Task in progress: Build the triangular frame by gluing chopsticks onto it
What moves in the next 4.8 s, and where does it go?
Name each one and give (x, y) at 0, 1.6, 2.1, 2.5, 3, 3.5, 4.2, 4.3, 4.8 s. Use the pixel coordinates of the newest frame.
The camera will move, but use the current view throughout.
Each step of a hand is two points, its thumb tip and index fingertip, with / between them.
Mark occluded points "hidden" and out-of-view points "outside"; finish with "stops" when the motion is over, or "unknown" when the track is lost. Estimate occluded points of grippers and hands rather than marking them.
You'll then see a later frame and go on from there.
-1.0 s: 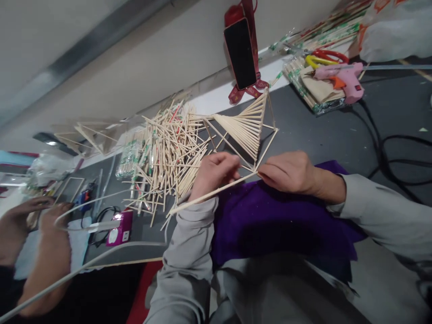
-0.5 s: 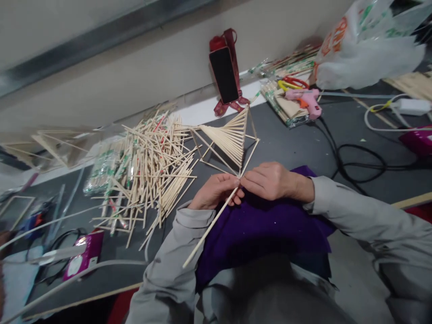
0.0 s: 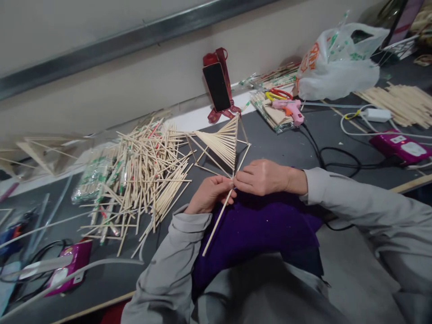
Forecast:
wooden chopstick: (219, 219) (224, 210) (217, 202) (169, 195) (152, 189) (177, 181) (181, 186) (182, 186) (185, 182)
scissors with yellow and red handles: (275, 95) (275, 86) (289, 42) (257, 102) (222, 168) (223, 176) stops
left hand: (238, 184)/(233, 188) (239, 183)/(235, 190) (223, 174)/(222, 178) (162, 167)/(168, 169) (155, 175)/(157, 175) (184, 176)/(183, 174) (183, 182)/(184, 183) (181, 183)/(184, 182) (190, 179)/(185, 181)
right hand: (239, 184)/(242, 184) (278, 86)/(283, 80) (266, 71)/(287, 14) unknown

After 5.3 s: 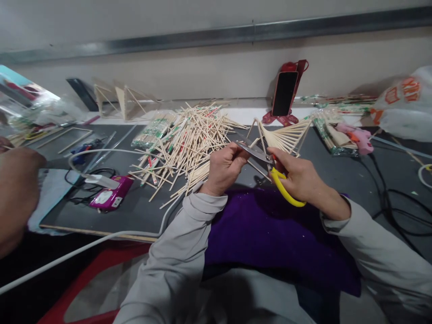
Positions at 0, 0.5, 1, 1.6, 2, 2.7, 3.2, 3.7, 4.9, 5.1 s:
wooden chopstick: (246, 151) (239, 165) (243, 180) (242, 179) (241, 172) (251, 159) (251, 158) (252, 158) (255, 159) (257, 160)
scissors with yellow and red handles: (273, 168) (282, 169) (287, 172) (285, 173) (280, 173) (277, 178) (278, 177) (277, 176) (277, 177) (278, 179)
left hand: (249, 152)/(248, 156) (250, 152)/(254, 157) (255, 162)/(251, 167) (246, 165)/(242, 174) (249, 162)/(248, 156) (254, 162)/(252, 165) (253, 161)/(251, 163) (252, 161)/(250, 171) (255, 164)/(256, 169) (257, 166)/(256, 178)
right hand: (273, 175)/(267, 152) (276, 173)/(268, 153) (281, 179)/(270, 158) (278, 182)/(267, 160) (276, 176)/(269, 157) (267, 187)/(264, 158) (278, 181)/(267, 166) (268, 184)/(266, 156) stops

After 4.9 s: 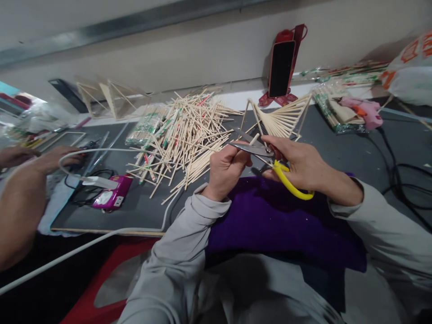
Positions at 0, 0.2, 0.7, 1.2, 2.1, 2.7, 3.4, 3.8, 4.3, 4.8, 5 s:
wooden chopstick: (250, 145) (252, 146) (250, 145) (249, 143) (253, 144) (268, 127) (251, 145) (253, 150) stops
scissors with yellow and red handles: (275, 162) (276, 164) (277, 163) (274, 161) (279, 163) (309, 135) (277, 165) stops
left hand: (250, 150)/(252, 156) (252, 152)/(253, 165) (249, 151)/(249, 166) (250, 149)/(247, 156) (252, 150)/(252, 165) (250, 153)/(246, 171) (251, 152)/(252, 156) (254, 156)/(254, 160) (253, 154)/(250, 156) (250, 154)/(250, 163) (252, 157)/(252, 164)
right hand: (266, 172)/(261, 141) (265, 174)/(260, 142) (278, 167)/(261, 147) (266, 171)/(263, 143) (279, 167)/(264, 148) (299, 145)/(291, 121) (270, 171)/(260, 148) (265, 178)/(258, 148) (276, 169)/(263, 151) (266, 176)/(261, 145) (267, 177)/(261, 148)

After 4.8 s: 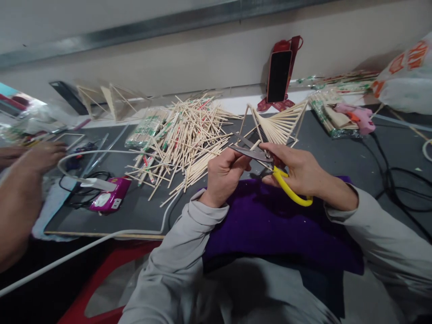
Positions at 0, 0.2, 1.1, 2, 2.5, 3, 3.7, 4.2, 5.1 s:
left hand: (250, 157)/(249, 165) (252, 159)/(252, 166) (255, 164)/(254, 161) (253, 159)/(251, 173) (258, 158)/(252, 156) (252, 160)/(255, 169) (254, 161)/(254, 175) (255, 159)/(255, 162) (251, 157)/(252, 163)
right hand: (265, 178)/(260, 148) (266, 179)/(260, 151) (277, 172)/(264, 151) (274, 174)/(261, 151) (276, 172)/(264, 150) (267, 182)/(264, 148) (279, 175)/(267, 152) (267, 181)/(266, 148) (270, 182)/(267, 148)

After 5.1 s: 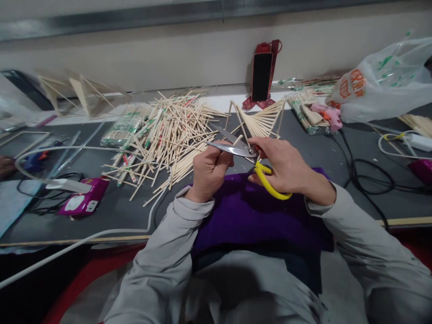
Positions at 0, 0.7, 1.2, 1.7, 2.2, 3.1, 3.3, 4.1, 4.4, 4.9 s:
wooden chopstick: (234, 145) (225, 139) (230, 164) (207, 180) (204, 181) (241, 162) (230, 152) (221, 164) (229, 157) (238, 165)
scissors with yellow and red handles: (257, 161) (320, 118) (298, 142) (305, 141) stops
left hand: (233, 151)/(235, 158) (233, 146)/(232, 148) (246, 160)/(246, 160) (250, 169)/(249, 169) (246, 170)/(244, 172) (241, 165)/(246, 163) (235, 155)/(238, 150) (231, 150)/(232, 128) (238, 152)/(236, 151) (246, 160)/(243, 164)
right hand: (252, 176)/(249, 144) (302, 127)/(314, 110) (294, 140)/(307, 134) (259, 165)/(256, 167) (259, 170)/(255, 173) outside/(424, 26) (362, 59)/(346, 75) (226, 143)/(228, 145) (236, 136)/(238, 138) (242, 142)/(241, 143)

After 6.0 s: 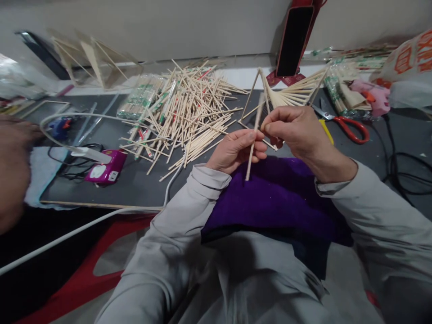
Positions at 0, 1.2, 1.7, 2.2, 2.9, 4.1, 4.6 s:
wooden chopstick: (254, 137) (255, 137) (243, 135) (239, 139) (241, 138) stops
left hand: (259, 129)/(261, 138) (261, 130)/(260, 135) (242, 121)/(248, 129) (238, 123)/(243, 132) (240, 122)/(244, 132) (244, 125)/(246, 133) (247, 128)/(246, 132)
right hand: (265, 129)/(265, 131) (257, 149)/(260, 151) (247, 164)/(244, 163) (255, 157)/(254, 157) (255, 150)/(253, 151) (267, 150)/(264, 151) outside

